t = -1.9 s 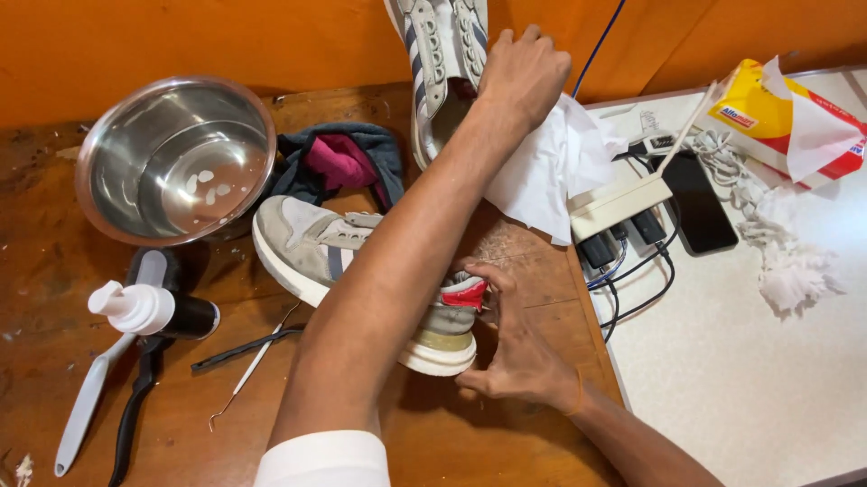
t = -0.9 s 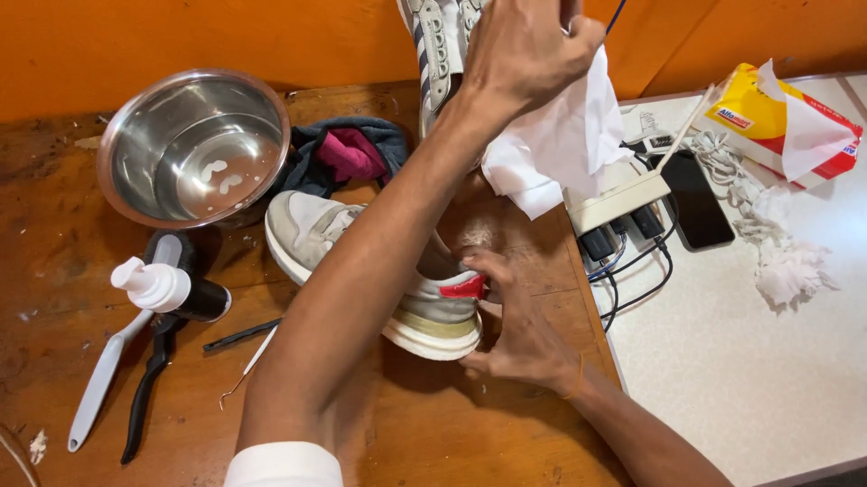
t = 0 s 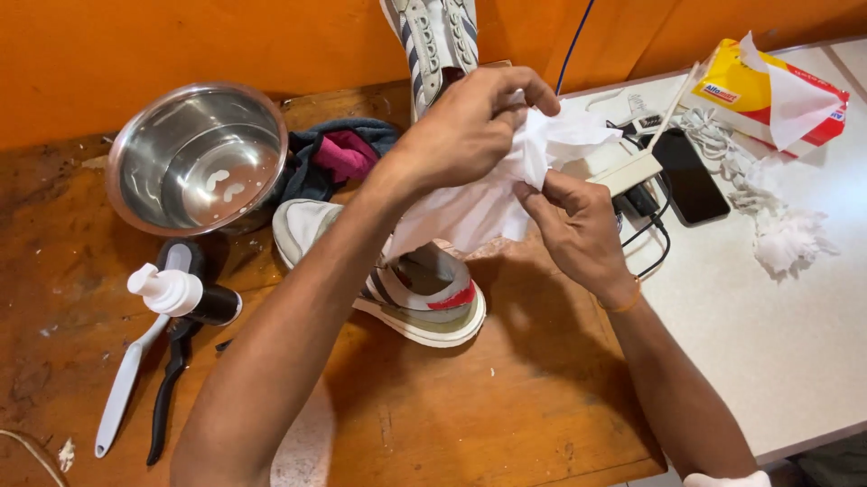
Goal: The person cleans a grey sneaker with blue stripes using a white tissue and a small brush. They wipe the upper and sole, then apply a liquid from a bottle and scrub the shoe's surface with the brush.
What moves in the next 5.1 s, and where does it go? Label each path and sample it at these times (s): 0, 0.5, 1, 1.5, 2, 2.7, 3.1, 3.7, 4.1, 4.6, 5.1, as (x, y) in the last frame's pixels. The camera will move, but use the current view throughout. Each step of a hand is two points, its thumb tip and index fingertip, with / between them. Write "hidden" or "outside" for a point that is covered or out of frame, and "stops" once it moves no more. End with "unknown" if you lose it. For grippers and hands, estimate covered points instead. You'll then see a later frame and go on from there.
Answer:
grey sneaker with blue stripes: (393, 277) (393, 277) (393, 277) (393, 277) (393, 277) (393, 277) (393, 277) (393, 277) (393, 277) (393, 277) (366, 277)
white tissue: (481, 196) (507, 225) (481, 242) (489, 233) (495, 215) (450, 241) (435, 256) (348, 195) (352, 251) (275, 244) (190, 327)
torn piece of white tissue: hidden hidden hidden hidden hidden (504, 243) (505, 242) (543, 174) (510, 162) (499, 175) (499, 175)
left hand: (519, 110)/(557, 117) (520, 248)/(533, 144) (420, 231)/(434, 236) (449, 261)/(446, 227) (455, 223)/(460, 216) (435, 222)/(438, 229) (451, 255)/(446, 251) (334, 161)/(358, 186) (350, 228)/(384, 212) (283, 245)/(279, 213) (220, 307)/(215, 284)
right hand: (521, 186)/(557, 220) (522, 181)/(541, 206) (502, 222)/(490, 203) (484, 238)/(474, 217) (513, 160)/(496, 182) (469, 241)/(468, 242) (463, 238)/(470, 247) (534, 164)/(532, 153) (489, 152)/(520, 99) (410, 215)/(417, 198) (377, 292)/(354, 235)

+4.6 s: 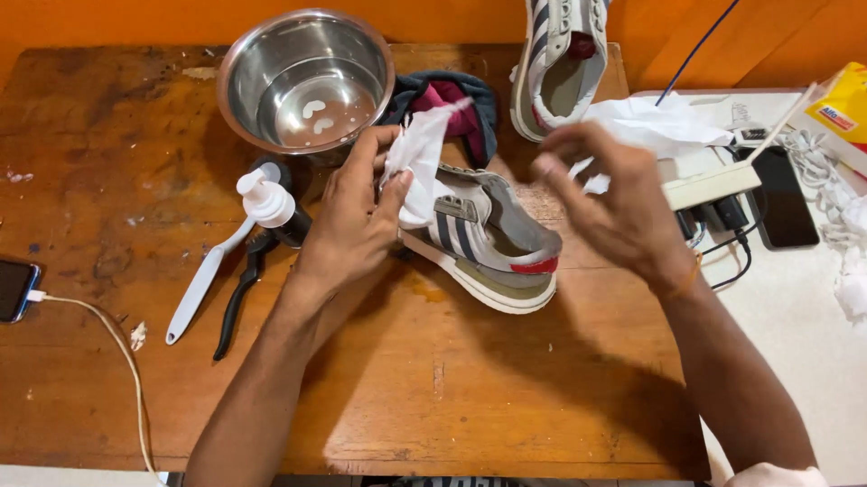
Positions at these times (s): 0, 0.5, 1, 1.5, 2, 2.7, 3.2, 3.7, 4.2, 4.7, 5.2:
white tissue: (417, 162) (338, 222) (361, 199) (340, 193) (355, 192) (350, 177) (356, 188) (354, 185) (366, 179) stops
left hand: (409, 170)/(409, 139) (340, 218)/(339, 194) (345, 205)/(364, 176) (332, 181)/(341, 161) (350, 197)/(356, 175) (342, 188)/(352, 158) (363, 187)/(366, 166) (358, 183)/(359, 162) (367, 193)/(370, 177) (365, 195)/(374, 181) (368, 197)/(379, 187)
right hand: (537, 166)/(543, 151) (475, 239)/(459, 181) (504, 257)/(484, 201) (514, 254)/(497, 194) (517, 249)/(504, 192) (514, 249)/(500, 190) (514, 246)/(505, 190) (516, 245)/(506, 188) (521, 241)/(512, 186) stops

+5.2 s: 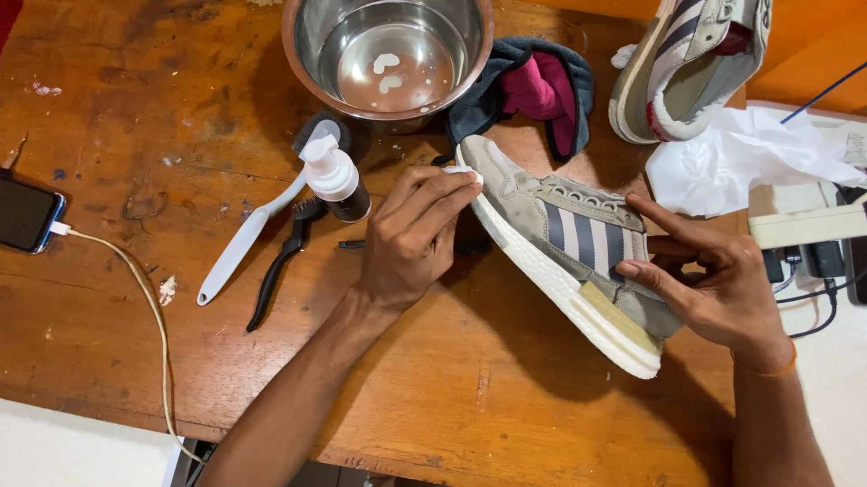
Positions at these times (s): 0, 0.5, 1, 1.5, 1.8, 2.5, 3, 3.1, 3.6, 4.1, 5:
white tissue: (466, 174) (475, 183) (477, 185) (478, 191) (482, 195) (477, 194) (486, 193) (492, 200) (513, 223) (516, 227) (480, 191)
left hand: (460, 192)/(478, 185) (466, 206)/(488, 196) (467, 209)/(490, 200) (472, 217)/(494, 205) (480, 221)/(497, 212) (470, 195)/(480, 176) (476, 211)/(490, 194) (479, 218)/(495, 203) (507, 242)/(520, 231) (494, 251)/(516, 231) (466, 208)/(481, 187)
right hand: (622, 267)/(628, 201) (622, 268)/(626, 216) (620, 267)/(616, 228) stops

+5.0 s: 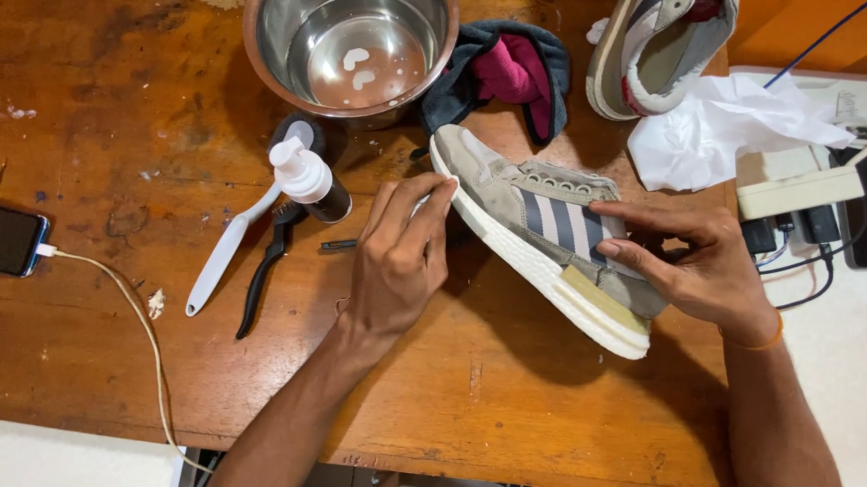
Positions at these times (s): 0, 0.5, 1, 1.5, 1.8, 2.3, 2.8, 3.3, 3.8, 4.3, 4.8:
white tissue: (450, 183) (500, 217) (552, 261) (551, 255) (572, 269) hidden hidden hidden (500, 278) (473, 265) (497, 270)
left hand: (437, 202)/(450, 178) (484, 240)/(505, 223) (551, 285)/(563, 269) (530, 277)/(555, 261) (554, 288)/(576, 279) (574, 290)/(614, 278) (555, 275)/(598, 266) (534, 272)/(577, 253) (511, 241)/(542, 222) (503, 249)/(515, 220) (514, 255)/(518, 238)

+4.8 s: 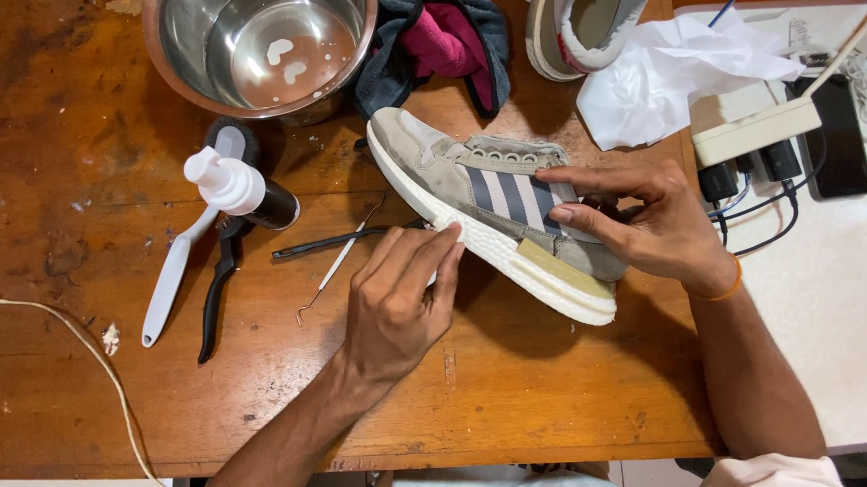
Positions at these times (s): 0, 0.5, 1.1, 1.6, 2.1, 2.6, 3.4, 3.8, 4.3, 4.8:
grey sneaker with blue stripes: (496, 207) (497, 208) (497, 208) (498, 212) (509, 217) (515, 222) (525, 230) (512, 228) stops
white tissue: (440, 264) (492, 268) (500, 267) (515, 290) (552, 311) (580, 330) (587, 300) (531, 271) (565, 287) (526, 270)
left hand: (456, 245)/(457, 227) (507, 288)/(510, 271) (504, 289)/(513, 272) (526, 308)/(538, 288) (570, 328)/(573, 310) (593, 349)/(609, 332) (567, 323)/(591, 293) (521, 283)/(533, 261) (551, 313)/(568, 287) (506, 287)/(519, 261)
right hand: (552, 215)/(542, 176) (554, 215)/(543, 178) (554, 216)/(541, 176) (551, 220)/(539, 185) (554, 221)/(543, 188) (554, 226)/(540, 198) (565, 235)/(537, 209) (567, 232)/(533, 202) (562, 229)/(531, 202) (560, 231)/(527, 201)

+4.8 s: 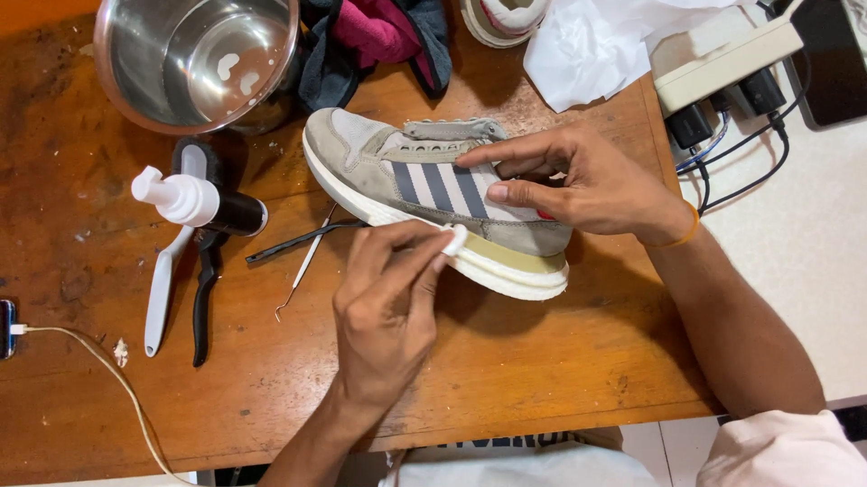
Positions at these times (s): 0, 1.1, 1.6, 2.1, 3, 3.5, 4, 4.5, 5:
grey sneaker with blue stripes: (433, 199) (456, 196) (470, 193) (468, 193) (432, 195) (457, 204) (480, 204) (455, 208) (444, 208)
white tissue: (455, 239) (577, 264) (604, 287) (573, 291) (423, 304) (267, 211) (282, 200) (318, 222) (381, 237)
left hand: (439, 259)/(445, 232) (567, 304)/(576, 273) (606, 338)/(605, 296) (577, 322)/(587, 313) (450, 310)/(448, 292) (250, 206)/(280, 195) (273, 194)/(290, 186) (319, 219)/(315, 210) (385, 246)/(385, 243)
right hand: (485, 197)/(454, 171) (501, 191)/(467, 166) (508, 189)/(474, 162) (506, 187)/(473, 163) (486, 210)/(462, 127) (524, 210)/(490, 126) (547, 210)/(526, 180) (519, 211)/(483, 132) (508, 201)/(478, 101)

